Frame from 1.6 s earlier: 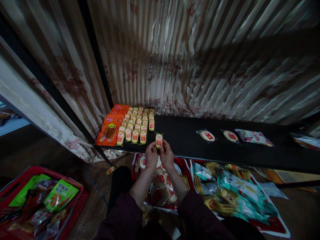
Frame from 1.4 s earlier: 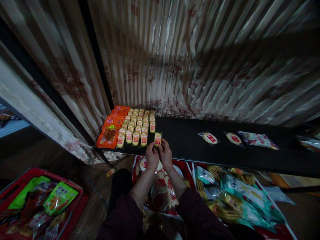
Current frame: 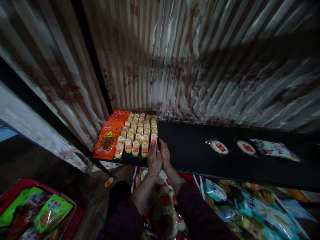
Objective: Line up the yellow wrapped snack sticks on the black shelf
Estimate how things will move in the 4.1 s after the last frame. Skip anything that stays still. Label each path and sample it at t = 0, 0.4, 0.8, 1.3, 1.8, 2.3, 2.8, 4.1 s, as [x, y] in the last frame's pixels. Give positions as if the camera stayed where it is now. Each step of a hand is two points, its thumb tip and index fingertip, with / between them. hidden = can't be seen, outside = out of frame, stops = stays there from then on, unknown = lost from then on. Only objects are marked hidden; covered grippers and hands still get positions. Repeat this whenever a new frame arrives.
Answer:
left hand: [158, 151]/[158, 144] [158, 150]/[157, 144] [159, 150]/[157, 143] [158, 151]/[157, 143] [157, 150]/[156, 143] [158, 149]/[157, 142] [158, 148]/[157, 143] [182, 214]/[183, 197]
right hand: [158, 147]/[158, 140] [157, 146]/[157, 139] [157, 147]/[156, 140] [157, 147]/[156, 141] [158, 148]/[156, 140] [158, 146]/[156, 136] [155, 143]/[156, 134] [186, 208]/[185, 196]

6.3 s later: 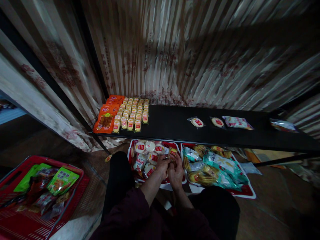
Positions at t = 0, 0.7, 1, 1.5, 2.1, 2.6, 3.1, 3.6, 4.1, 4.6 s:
yellow wrapped snack with red label: [173, 155] [163, 150] [159, 153] [159, 155] [156, 153] [159, 151] [157, 150] [156, 152] [156, 147] [158, 146]
left hand: [172, 160]/[170, 156] [161, 156]/[159, 149] [157, 156]/[159, 153] [153, 151]/[153, 150] [153, 152]/[152, 146] [157, 153]/[155, 149] [158, 151]/[158, 150] [155, 150]/[153, 149] [156, 149]/[154, 148] [155, 149]/[155, 146]
right hand: [172, 163]/[176, 152] [164, 158]/[167, 148] [163, 157]/[164, 150] [164, 158]/[164, 157] [159, 158]/[159, 157] [160, 156]/[161, 152] [158, 157]/[158, 151] [160, 158]/[160, 151] [156, 156]/[158, 149] [159, 150]/[160, 146]

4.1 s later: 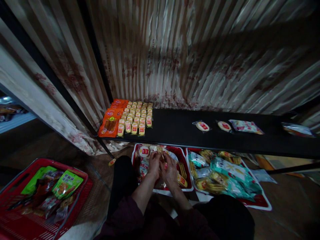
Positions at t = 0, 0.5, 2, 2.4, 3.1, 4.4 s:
yellow wrapped snack with red label: [161, 152] [163, 151] [151, 126] stops
left hand: [160, 154]/[158, 152] [159, 153]/[159, 150] [152, 137]/[152, 130] [153, 134]/[152, 129] [152, 133]/[152, 128] [179, 177]/[181, 172]
right hand: [161, 161]/[163, 154] [164, 155]/[165, 151] [153, 130]/[155, 127] [152, 130]/[152, 127] [152, 131]/[152, 127] [181, 171]/[180, 164]

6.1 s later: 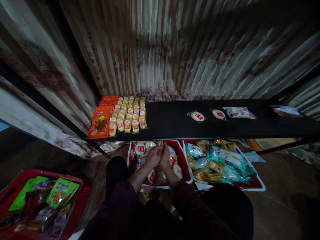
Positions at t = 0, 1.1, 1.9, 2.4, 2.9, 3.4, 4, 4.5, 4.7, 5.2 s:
yellow wrapped snack with red label: [161, 145] [167, 137] [165, 121] [165, 122] [165, 119] [168, 118] stops
left hand: [158, 151]/[163, 149] [162, 134]/[164, 135] [163, 127]/[161, 120] [163, 130]/[163, 121] [163, 127]/[164, 121] [169, 124]/[166, 120] [167, 121]/[167, 120] [166, 120]/[166, 119] [166, 120]/[166, 119] [167, 121]/[165, 117]
right hand: [159, 145]/[161, 141] [170, 141]/[169, 138] [169, 122]/[167, 120] [169, 123]/[168, 119] [169, 123]/[169, 117] [170, 123]/[171, 116] [172, 123]/[171, 118] [171, 125]/[170, 118] [170, 125]/[169, 118] [169, 122]/[169, 117]

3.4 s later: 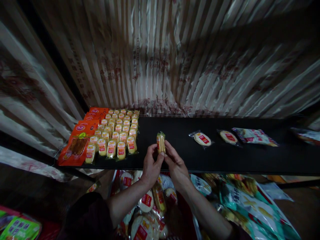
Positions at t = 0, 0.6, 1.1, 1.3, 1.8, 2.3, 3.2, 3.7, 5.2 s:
yellow wrapped snack with red label: [161, 143] [160, 143] [159, 142] [158, 142] [160, 139] [166, 143] [155, 149] [136, 146] [130, 148]
left hand: [162, 153]/[160, 146] [160, 148]/[160, 145] [158, 147]/[158, 144] [158, 146]/[159, 143] [159, 148]/[158, 140] [163, 158]/[163, 144] [150, 158]/[154, 153] [130, 156]/[132, 151] [126, 158]/[130, 149]
right hand: [164, 153]/[165, 141] [166, 152]/[166, 143] [165, 154]/[164, 143] [164, 155]/[163, 143] [163, 151]/[163, 141] [165, 149]/[163, 145] [154, 155]/[155, 147] [136, 153]/[137, 144] [132, 155]/[134, 145]

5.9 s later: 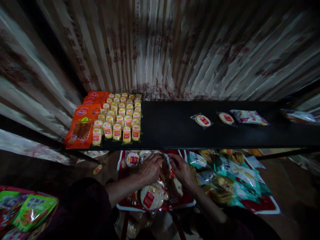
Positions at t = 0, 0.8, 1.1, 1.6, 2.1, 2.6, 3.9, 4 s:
yellow wrapped snack with red label: [165, 169] [165, 158] [170, 160] [168, 142] [167, 134] [163, 132] [160, 128] [160, 127]
left hand: [160, 167]/[166, 162] [164, 161]/[166, 152] [166, 161]/[168, 154] [162, 139]/[163, 132] [162, 139]/[163, 131] [158, 136]/[159, 131] [158, 132]/[158, 126] [158, 132]/[159, 126]
right hand: [171, 160]/[167, 155] [167, 160]/[164, 155] [170, 160]/[167, 157] [170, 144]/[170, 133] [169, 135]/[168, 127] [167, 136]/[166, 129] stops

